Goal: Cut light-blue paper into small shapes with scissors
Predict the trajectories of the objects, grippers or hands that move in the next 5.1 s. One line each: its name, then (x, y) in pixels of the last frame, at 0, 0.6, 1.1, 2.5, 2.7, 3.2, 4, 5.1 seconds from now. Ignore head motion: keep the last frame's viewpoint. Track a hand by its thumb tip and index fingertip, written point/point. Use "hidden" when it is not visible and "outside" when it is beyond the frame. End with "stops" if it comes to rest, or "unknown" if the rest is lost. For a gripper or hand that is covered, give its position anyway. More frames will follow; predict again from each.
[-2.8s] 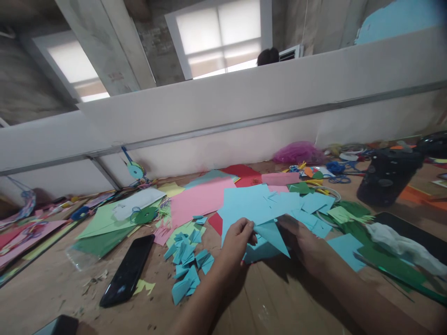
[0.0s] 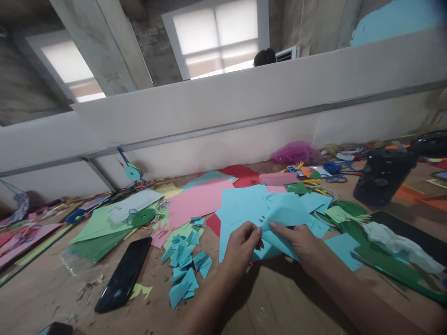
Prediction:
light-blue folded paper: (281, 221) (280, 219) (281, 218) (273, 221) (278, 220) (273, 222) (263, 256) (257, 210)
left hand: (262, 228)/(261, 241) (264, 229)/(260, 240) (259, 224)/(260, 237) (260, 227)/(254, 241) (262, 228)/(255, 241) (260, 226)/(255, 237) (254, 242)/(248, 251) (251, 223)/(248, 231)
right hand: (268, 222)/(275, 238) (266, 225)/(270, 235) (272, 221)/(268, 223) (275, 218)/(270, 225) (269, 227)/(264, 229) (270, 225)/(269, 231) (258, 236)/(260, 238) (258, 223)/(266, 227)

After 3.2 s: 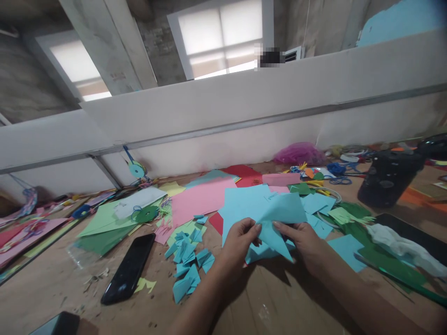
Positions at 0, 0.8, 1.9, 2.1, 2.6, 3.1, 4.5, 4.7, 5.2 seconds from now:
light-blue folded paper: (277, 221) (266, 254) (261, 208) (264, 207) (266, 207) (266, 203) (274, 209) (276, 209) (272, 209)
left hand: (264, 225)/(258, 235) (257, 240)/(251, 248) (254, 222)/(251, 230) (255, 223)/(253, 231) (257, 223)/(254, 232) (258, 221)/(254, 231) (264, 226)/(262, 239) (261, 223)/(261, 237) (265, 230)/(261, 237)
right hand: (273, 224)/(272, 230) (261, 234)/(263, 237) (262, 222)/(269, 225) (266, 222)/(272, 226) (268, 223)/(272, 226) (268, 220)/(276, 229) (271, 220)/(273, 222) (272, 218)/(274, 220) (269, 223)/(269, 222)

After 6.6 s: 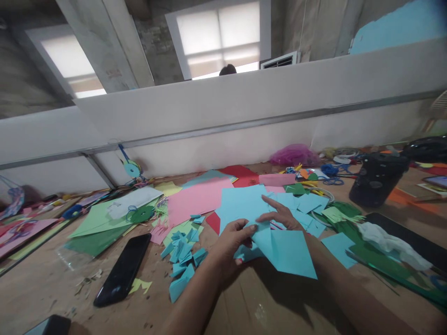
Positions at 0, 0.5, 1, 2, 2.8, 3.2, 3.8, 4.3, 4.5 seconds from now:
light-blue folded paper: (281, 249) (257, 211) (263, 212) (245, 202) (238, 198) (243, 200) (246, 203) stops
small scissors: (277, 226) hidden hidden (273, 219) (276, 210) (269, 217) stops
left hand: (257, 224)/(254, 231) (250, 218)/(246, 220) (260, 226)/(256, 226) (243, 213)/(242, 216) (235, 210)/(234, 213) (238, 213)/(236, 215) (240, 215)/(240, 216) stops
right hand: (264, 227)/(259, 219) (266, 225)/(269, 232) (263, 224)/(266, 230) (282, 224)/(278, 222) (276, 222)/(268, 209) (271, 215)/(264, 222) (270, 216)/(267, 226) stops

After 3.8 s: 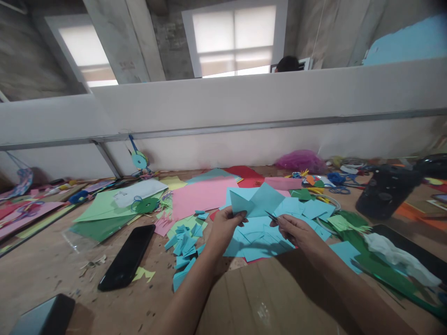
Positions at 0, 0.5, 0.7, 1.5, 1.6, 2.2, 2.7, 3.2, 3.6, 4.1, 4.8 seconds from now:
light-blue folded paper: (254, 202) (255, 203) (256, 203) (259, 205) (259, 205) (261, 207) (262, 213) (258, 219) (254, 211) (264, 226) (265, 221)
small scissors: (275, 218) (275, 217) (275, 217) (275, 218) (275, 218) (275, 219) (277, 218) (279, 217) (280, 216) (274, 208) (274, 208)
left hand: (248, 213)/(247, 215) (250, 214)/(248, 216) (250, 214)/(248, 217) (252, 216)/(252, 220) (253, 217)/(252, 221) (257, 221)/(255, 223) (260, 225)/(258, 227) (262, 228)/(259, 231) (253, 219)/(255, 221) (256, 230)/(266, 213) (259, 217)/(259, 221)
right hand: (277, 217)/(273, 227) (278, 216)/(273, 226) (277, 216)/(273, 227) (277, 216)/(275, 228) (277, 216)/(275, 228) (276, 218)/(284, 234) unknown

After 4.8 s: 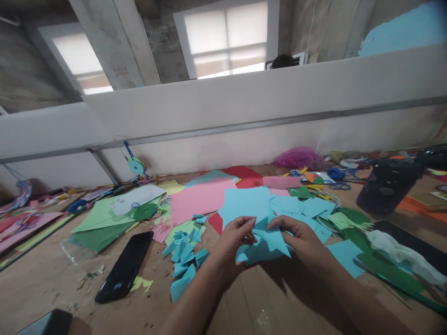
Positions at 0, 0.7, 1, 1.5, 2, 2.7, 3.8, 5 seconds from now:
light-blue folded paper: (263, 223) (266, 222) (268, 224) (267, 221) (269, 216) (270, 217) (276, 217) (267, 216)
left hand: (256, 220)/(256, 223) (260, 225)/(253, 228) (265, 227)/(258, 239) (265, 227)/(259, 238) (266, 227)/(265, 238) (269, 231)/(265, 239) (268, 231)/(265, 236) (267, 228)/(261, 236)
right hand: (280, 233)/(271, 231) (277, 236)/(267, 225) (274, 237)/(270, 228) (269, 236)/(268, 233) (274, 226)/(278, 229) (275, 226)/(279, 228) (275, 222)/(281, 223) (274, 224)/(279, 227)

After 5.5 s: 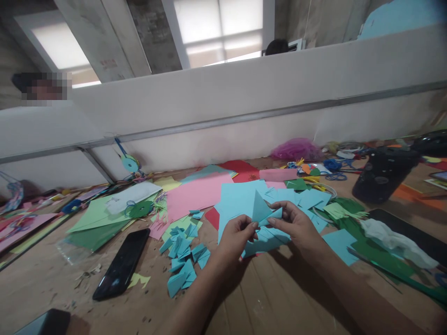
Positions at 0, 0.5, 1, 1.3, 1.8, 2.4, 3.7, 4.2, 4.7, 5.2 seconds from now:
light-blue folded paper: (263, 210) (265, 211) (268, 211) (270, 208) (270, 210) (272, 213) (269, 222) (271, 228) (273, 222) (274, 221)
left hand: (261, 223)/(256, 232) (265, 227)/(261, 233) (261, 222)/(256, 230) (254, 215)/(254, 225) (256, 218)/(255, 226) (258, 222)/(256, 233) (260, 223)/(258, 236) stops
right hand: (268, 218)/(272, 211) (267, 219)/(274, 218) (266, 222)/(273, 224) (269, 220)/(271, 220) (267, 222)/(267, 221) (268, 222)/(266, 218) (269, 222)/(268, 216) (266, 227)/(269, 224) (266, 227)/(266, 217) (267, 222)/(268, 216)

